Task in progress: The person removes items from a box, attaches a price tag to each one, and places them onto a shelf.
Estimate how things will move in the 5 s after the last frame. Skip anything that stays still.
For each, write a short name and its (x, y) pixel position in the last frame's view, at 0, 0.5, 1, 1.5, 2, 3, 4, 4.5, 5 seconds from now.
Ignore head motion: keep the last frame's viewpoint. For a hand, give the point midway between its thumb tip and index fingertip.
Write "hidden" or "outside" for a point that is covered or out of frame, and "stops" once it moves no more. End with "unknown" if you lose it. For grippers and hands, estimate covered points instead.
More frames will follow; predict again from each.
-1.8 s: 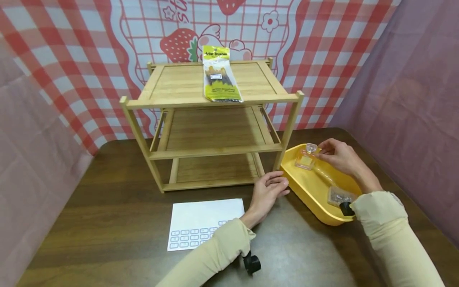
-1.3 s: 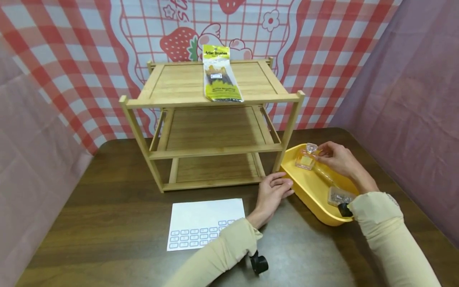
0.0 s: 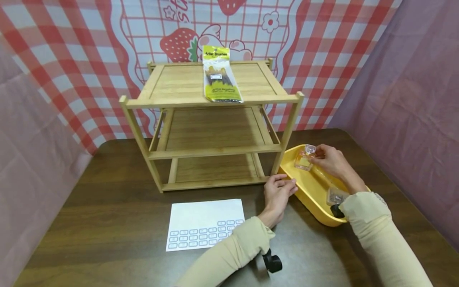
small glass perfume bottle: (306, 158) (305, 158) (305, 158) (305, 158) (308, 160) (313, 151) (309, 165) (297, 176) (285, 182)
left hand: (296, 178) (296, 178) (296, 178) (296, 178) (296, 178) (296, 178) (276, 185) (258, 185) (239, 187)
right hand: (315, 156) (314, 157) (314, 158) (314, 158) (315, 158) (322, 149) (321, 166) (306, 177) (293, 181)

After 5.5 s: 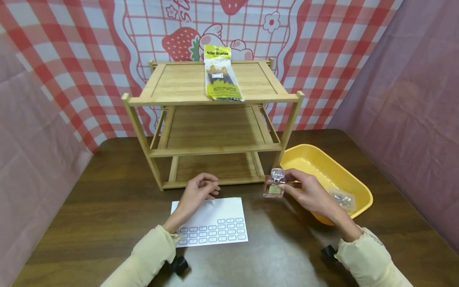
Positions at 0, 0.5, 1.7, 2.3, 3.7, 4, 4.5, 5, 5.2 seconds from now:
small glass perfume bottle: (275, 184) (266, 188) stops
left hand: (221, 182) (208, 184) (193, 189) (190, 190) (183, 200) stops
right hand: (282, 183) (273, 186) (270, 188) (273, 187) (248, 203) (241, 201) stops

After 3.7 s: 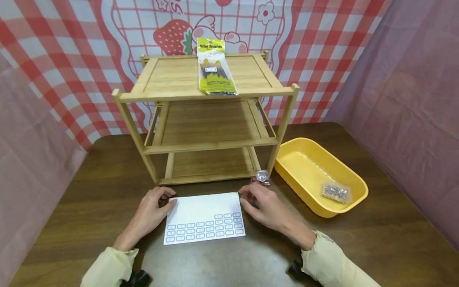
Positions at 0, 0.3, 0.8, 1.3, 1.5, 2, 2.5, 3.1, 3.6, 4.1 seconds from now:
white sheet of price labels: (204, 218) (204, 218) (204, 218) (204, 218) (204, 219) (201, 220) (199, 215) (199, 210) (201, 207) (206, 206)
left hand: (180, 196) (181, 197) (180, 199) (180, 200) (179, 200) (179, 199) (176, 193) (174, 187) (177, 184) (181, 180)
right hand: (245, 197) (238, 196) (237, 195) (240, 197) (239, 197) (238, 198) (236, 194) (237, 190) (240, 186) (242, 183)

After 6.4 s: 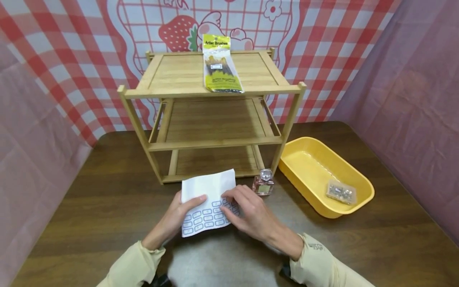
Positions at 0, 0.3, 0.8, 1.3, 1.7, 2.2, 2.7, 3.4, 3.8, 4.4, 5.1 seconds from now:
white sheet of price labels: (209, 203) (209, 203) (206, 204) (207, 205) (208, 205) (208, 205) (210, 205) (208, 208) (208, 209) (209, 213) (206, 217)
small blue-bordered price sticker: (216, 203) (216, 203) (216, 203) (219, 205) (220, 205) (219, 206) (219, 206) (221, 202) (221, 202) (224, 202) (226, 199)
left hand: (212, 195) (212, 193) (213, 195) (213, 195) (212, 195) (210, 192) (211, 191) (210, 192) (204, 192) (195, 191) (191, 197)
right hand: (226, 202) (225, 203) (225, 204) (227, 204) (228, 204) (228, 204) (227, 205) (230, 202) (232, 201) (234, 200) (236, 198)

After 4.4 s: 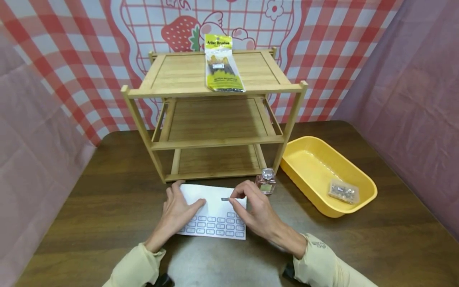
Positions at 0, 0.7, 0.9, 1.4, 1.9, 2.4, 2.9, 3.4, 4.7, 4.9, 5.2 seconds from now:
small blue-bordered price sticker: (225, 199) (228, 196) (228, 196) (229, 196) (230, 196) (232, 196) (236, 195) (245, 192) (260, 190) (261, 189) (264, 188)
left hand: (197, 190) (193, 196) (193, 199) (194, 200) (223, 194) (233, 195) (237, 194) (247, 190) (261, 188) (262, 188) (264, 186)
right hand: (236, 199) (238, 197) (239, 196) (240, 196) (241, 195) (241, 195) (246, 195) (255, 192) (271, 189) stops

